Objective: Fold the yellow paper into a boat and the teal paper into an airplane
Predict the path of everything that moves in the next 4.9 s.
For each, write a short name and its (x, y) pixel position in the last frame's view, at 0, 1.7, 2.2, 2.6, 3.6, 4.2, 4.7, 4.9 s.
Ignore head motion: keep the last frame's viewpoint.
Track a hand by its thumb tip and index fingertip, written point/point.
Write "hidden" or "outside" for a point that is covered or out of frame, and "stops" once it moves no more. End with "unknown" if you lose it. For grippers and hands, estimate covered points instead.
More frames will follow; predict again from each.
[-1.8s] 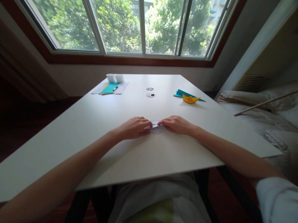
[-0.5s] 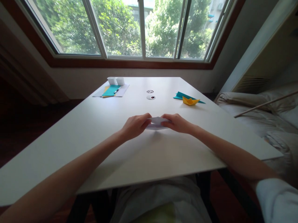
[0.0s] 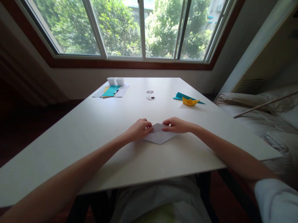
white folded origami paper: (159, 133) (156, 126) (156, 126) (156, 126) (157, 128) stops
right hand: (163, 130)/(164, 131) (162, 129)/(159, 129) (160, 126)/(160, 125) (160, 125)/(158, 126) (160, 124)/(161, 125) (159, 124)/(158, 122) (164, 126)/(159, 128) (166, 128)/(159, 129)

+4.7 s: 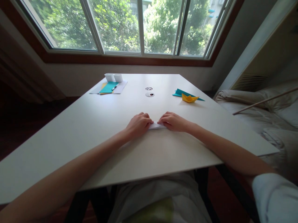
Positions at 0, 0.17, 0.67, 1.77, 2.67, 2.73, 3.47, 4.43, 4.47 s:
left hand: (149, 123)/(154, 124) (149, 125)/(154, 124) (152, 125)/(155, 124) (153, 129)/(154, 130) (151, 127)/(155, 127) (152, 128)/(157, 127) (149, 137)/(152, 128) (150, 127)/(154, 124) (150, 126)/(154, 123)
right hand: (164, 123)/(158, 124) (166, 124)/(158, 125) (159, 127)/(158, 124) (162, 126)/(159, 127) (160, 121)/(158, 122) (160, 121)/(158, 122) (161, 140)/(158, 122) (161, 123)/(158, 122) (161, 122)/(158, 122)

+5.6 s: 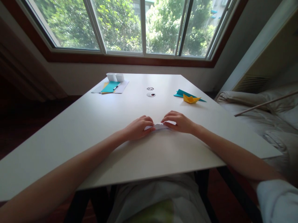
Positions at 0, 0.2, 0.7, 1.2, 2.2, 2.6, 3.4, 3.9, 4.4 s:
left hand: (155, 129)/(155, 130) (154, 129)/(156, 127) (153, 127)/(154, 129) (152, 124)/(153, 127) (159, 138)/(157, 125) (155, 144)/(150, 128) (147, 148)/(155, 146) (151, 126)/(158, 122) (152, 128)/(157, 126)
right hand: (165, 125)/(161, 124) (164, 129)/(160, 129) (164, 126)/(160, 126) (161, 129)/(158, 124) (159, 128)/(155, 122) (158, 139)/(158, 121) (161, 122)/(158, 120) (160, 125)/(158, 122) (164, 127)/(158, 124)

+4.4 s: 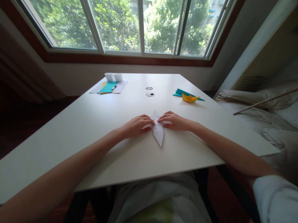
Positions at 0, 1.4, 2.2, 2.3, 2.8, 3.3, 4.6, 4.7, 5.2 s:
white folded origami paper: (158, 129) (159, 126) (158, 127) (158, 127) (157, 127) (157, 127) (159, 112) (161, 110) (156, 121)
left hand: (151, 128)/(156, 126) (153, 124)/(155, 126) (153, 126)/(158, 127) (153, 126)/(158, 128) (149, 123)/(153, 120) (149, 125)/(156, 124) (149, 115)/(152, 113) (151, 116)/(153, 113) (154, 119)/(152, 121)
right hand: (163, 126)/(157, 123) (163, 123)/(157, 120) (160, 122)/(158, 120) (161, 122)/(158, 122) (164, 127)/(156, 123) (165, 130)/(157, 124) (160, 118)/(157, 114) (161, 115)/(159, 112) (158, 117)/(157, 118)

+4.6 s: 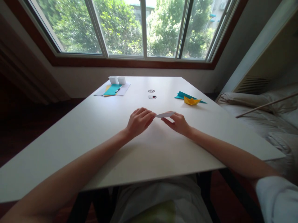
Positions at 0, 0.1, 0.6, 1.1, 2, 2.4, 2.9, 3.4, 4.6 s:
white folded origami paper: (163, 115) (165, 113) (159, 123) (160, 127) (160, 136) (161, 138) (160, 137) (160, 136) (161, 120)
left hand: (154, 118)/(156, 116) (155, 118)/(157, 116) (158, 121)/(156, 123) (155, 125)/(154, 124) (151, 130)/(159, 130) (149, 135)/(162, 139) (147, 140)/(159, 145) (152, 133)/(158, 128) (156, 125)/(156, 124)
right hand: (164, 120)/(161, 117) (165, 118)/(163, 115) (162, 120)/(161, 120) (163, 126)/(164, 125) (165, 130)/(162, 131) (164, 132)/(163, 131) (163, 140)/(162, 130) (167, 138)/(161, 130) (168, 119)/(163, 112)

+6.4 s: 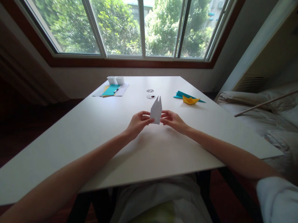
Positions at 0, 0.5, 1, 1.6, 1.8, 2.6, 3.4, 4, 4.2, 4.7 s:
left hand: (155, 120)/(152, 116) (155, 122)/(157, 120) (158, 125)/(155, 118) (154, 120)/(155, 118) (153, 118)/(153, 118) (156, 118)/(156, 120) (154, 118)/(155, 119) (158, 121)/(157, 119) stops
right hand: (161, 120)/(160, 113) (160, 119)/(161, 118) (160, 121)/(158, 119) (161, 120)/(158, 119) (160, 121)/(158, 119) (161, 119)/(160, 115) (160, 122)/(159, 117) (159, 124)/(159, 119) stops

